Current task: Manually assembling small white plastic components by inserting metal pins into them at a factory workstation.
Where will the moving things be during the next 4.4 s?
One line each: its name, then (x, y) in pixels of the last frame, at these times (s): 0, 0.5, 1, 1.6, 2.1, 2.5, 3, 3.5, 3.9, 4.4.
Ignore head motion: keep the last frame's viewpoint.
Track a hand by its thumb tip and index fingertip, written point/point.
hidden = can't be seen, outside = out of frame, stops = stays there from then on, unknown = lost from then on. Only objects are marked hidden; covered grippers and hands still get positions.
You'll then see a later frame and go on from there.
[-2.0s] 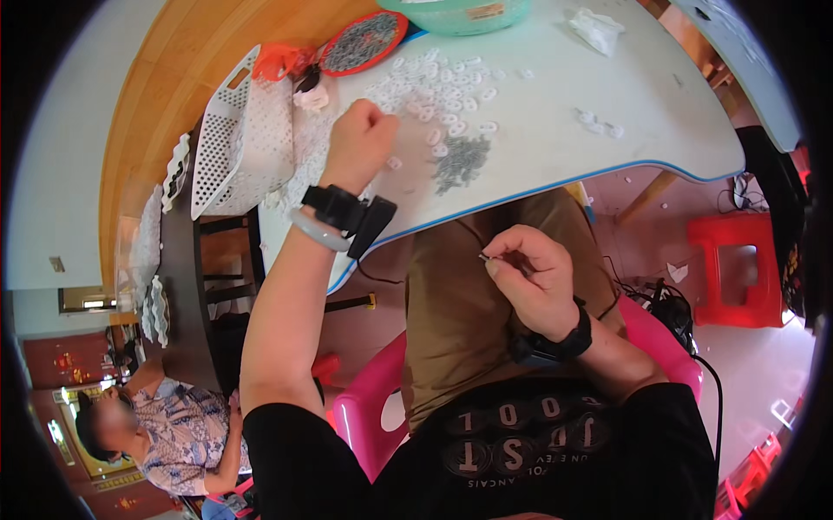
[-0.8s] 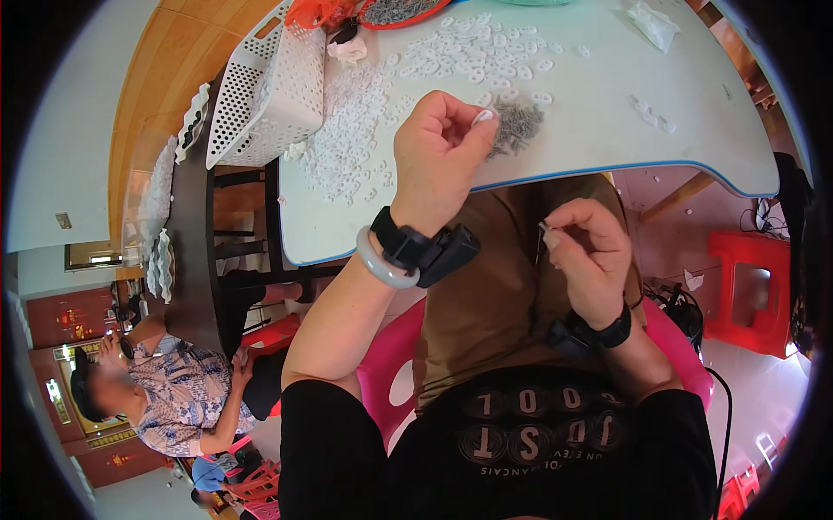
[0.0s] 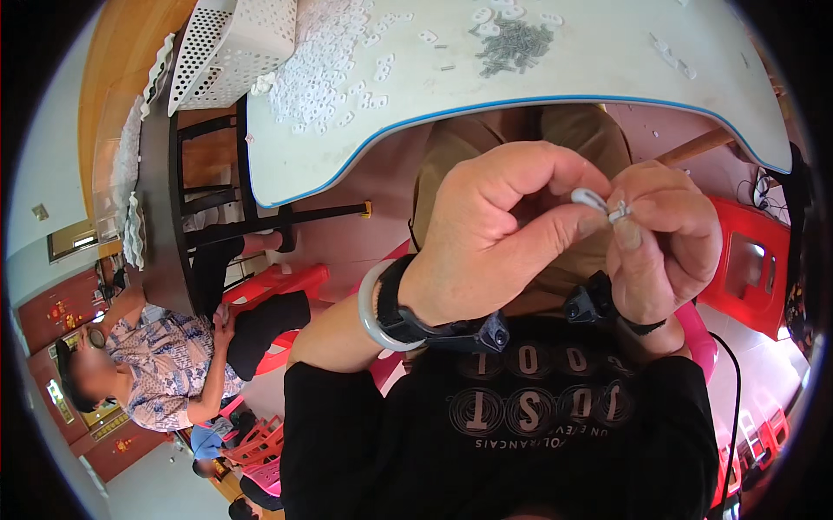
small white insert with metal pin: (620, 212) (619, 215) (623, 227) (605, 211) (594, 196) (594, 191) (597, 209) (600, 228) hidden hidden
left hand: (583, 222)/(595, 187) (578, 193)/(598, 158) (589, 220)/(613, 180) (571, 215)/(594, 181) (565, 211)/(580, 175) (574, 209)/(586, 175) (580, 218)/(587, 180) (577, 226)/(584, 199) (575, 227)/(583, 151) (572, 216)/(565, 157)
right hand: (619, 222)/(638, 209) (623, 227)/(636, 209) (622, 236)/(638, 203) (602, 228)/(623, 171) (593, 207)/(614, 134) (591, 203)/(607, 141) (601, 217)/(616, 154) (589, 280)/(604, 175) (584, 269)/(580, 171) (578, 270)/(570, 172)

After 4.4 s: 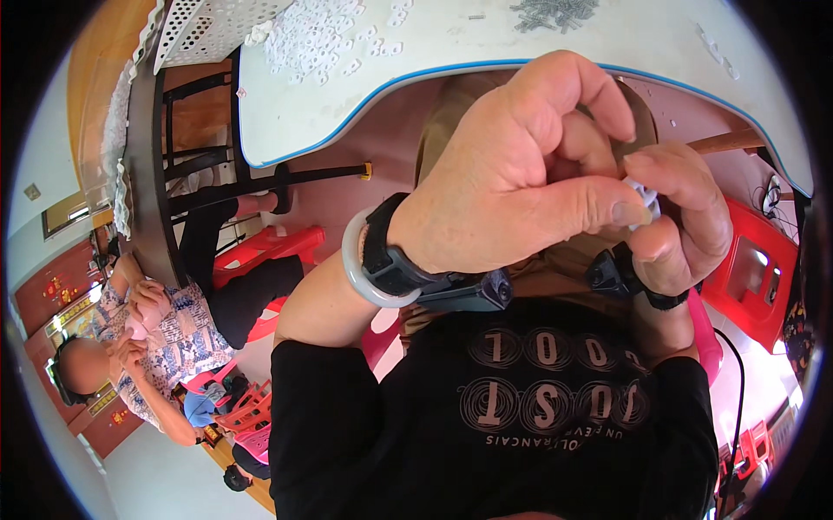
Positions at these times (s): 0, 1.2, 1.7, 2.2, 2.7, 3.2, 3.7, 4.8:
white oval plastic shell: (642, 199) (646, 237) (630, 188) outside hidden hidden hidden hidden
left hand: (630, 205)/(626, 134) (642, 230)/(597, 243) (621, 173)/(594, 207) outside unknown
right hand: (629, 269)/(631, 154) (612, 294)/(637, 198) (623, 244)/(638, 145) (581, 164)/(589, 125) (533, 188)/(546, 174) unknown

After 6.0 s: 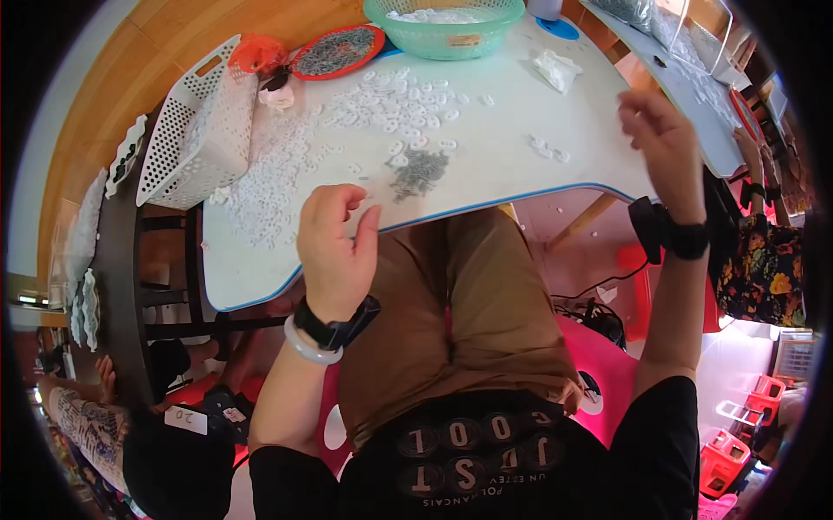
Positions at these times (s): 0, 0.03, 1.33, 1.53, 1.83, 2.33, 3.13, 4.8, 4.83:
white oval plastic shell: hidden hidden hidden hidden hidden (408, 160) (403, 149) (422, 145) (430, 158)
left hand: (369, 214)/(356, 203) (373, 211)/(361, 199) (396, 181)/(393, 161) (404, 175)/(404, 156) (392, 192)/(390, 180) (405, 171)/(406, 160) (402, 157)/(401, 149) (411, 140)/(410, 127) (420, 155)/(417, 140)
right hand: (630, 113)/(626, 99) (617, 124)/(615, 112) (580, 145)/(583, 147) (548, 167)/(545, 163) (500, 222)/(500, 216) (479, 250)/(479, 244) (475, 263)/(475, 258) (488, 249)/(488, 241) (491, 248)/(491, 240)

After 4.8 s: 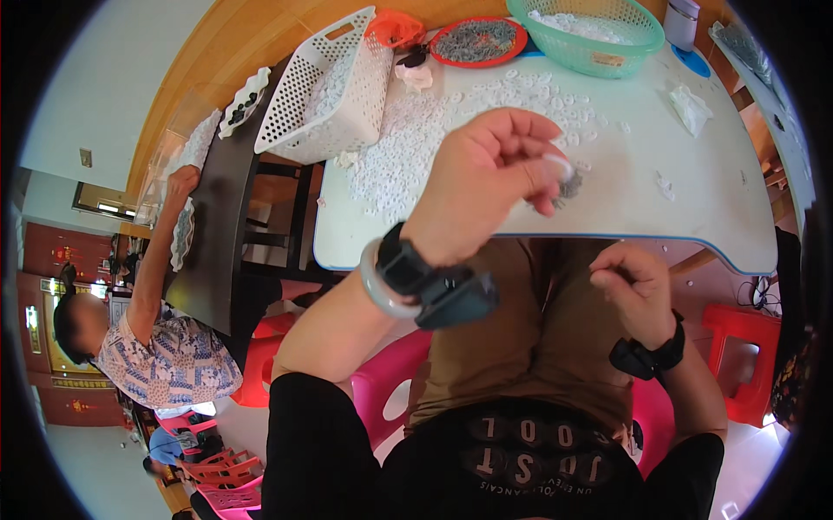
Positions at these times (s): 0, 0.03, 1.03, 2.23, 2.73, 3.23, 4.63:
white oval plastic shell: (560, 166) (567, 184) (573, 332) (578, 326) (585, 327) (594, 328) (587, 352)
small white insert with metal pin: hidden hidden (607, 343) (594, 338) (601, 327) hidden hidden
left hand: (550, 159)/(550, 145) (557, 178)/(557, 163) (563, 341)/(572, 327) (575, 347)/(575, 315) (578, 343)/(581, 317) (586, 346)/(591, 320) (577, 345)/(588, 302)
right hand: (594, 279)/(596, 272) (598, 279)/(600, 272) (608, 358)/(611, 317) (603, 342)/(597, 298) (595, 336)/(601, 286) (596, 339)/(605, 291) (570, 385)/(579, 317)

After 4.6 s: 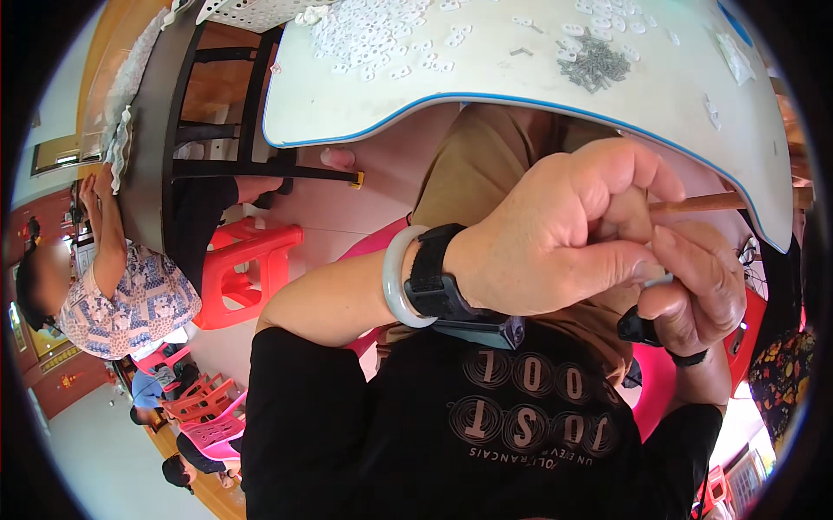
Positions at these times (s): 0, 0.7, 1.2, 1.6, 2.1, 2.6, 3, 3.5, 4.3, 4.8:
white oval plastic shell: (657, 278) (654, 262) (650, 296) (648, 301) (613, 173) (552, 65) hidden hidden hidden hidden
left hand: (644, 265)/(662, 209) (659, 243)/(630, 259) (657, 294)/(634, 274) (646, 307)/(634, 278) (651, 291)/(619, 279) (520, 41)/(530, 77) outside (523, 18)/(518, 2) (531, 37)/(531, 27) (528, 47)/(523, 32)
right hand: (627, 320)/(655, 226) (629, 308)/(649, 227) (614, 332)/(651, 258) (602, 334)/(644, 271) (608, 319)/(641, 270) (597, 234)/(605, 191) (551, 258)/(558, 244) (718, 153)/(730, 143) (706, 113)/(709, 111) (705, 112)/(709, 105)

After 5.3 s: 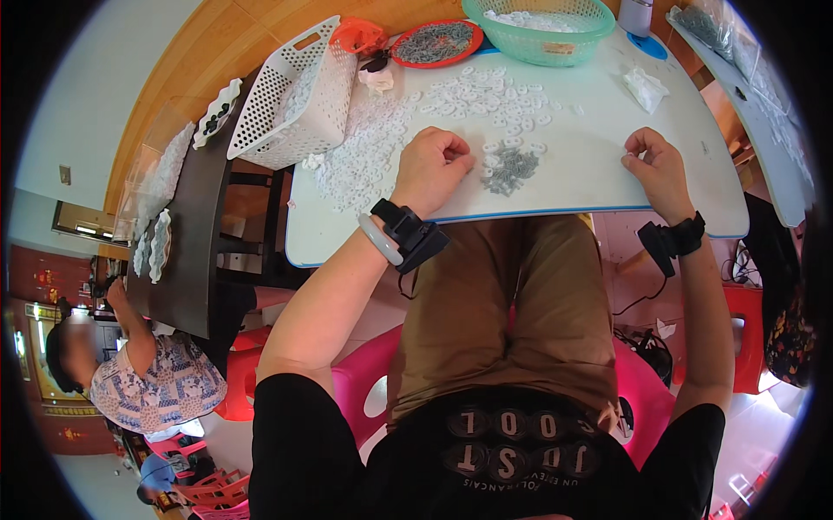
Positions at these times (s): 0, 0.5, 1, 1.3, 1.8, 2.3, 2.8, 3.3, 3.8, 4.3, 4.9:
white oval plastic shell: hidden hidden hidden hidden hidden hidden hidden (486, 192) (474, 222) (476, 256) (506, 291)
small white insert with metal pin: hidden hidden hidden hidden hidden hidden hidden hidden (599, 211) (575, 283) (558, 314)
left hand: (468, 161)/(463, 154) (470, 137)/(462, 130) (457, 125)/(452, 119) (454, 115)/(453, 116) (464, 113)/(463, 108) (480, 117)/(471, 112) (486, 100)/(481, 116) (475, 186)/(478, 181) (464, 229)/(491, 191) (476, 277)/(493, 226) (510, 316)/(521, 266)
right hand: (628, 159)/(630, 152) (632, 153)/(630, 152) (633, 154)/(629, 150) (634, 154)/(629, 149) (637, 155)/(635, 151) (637, 156)/(634, 152) (641, 157)/(637, 153) (648, 148)/(644, 144) (602, 221)/(595, 205) (569, 298)/(560, 268) (563, 320)/(549, 260)

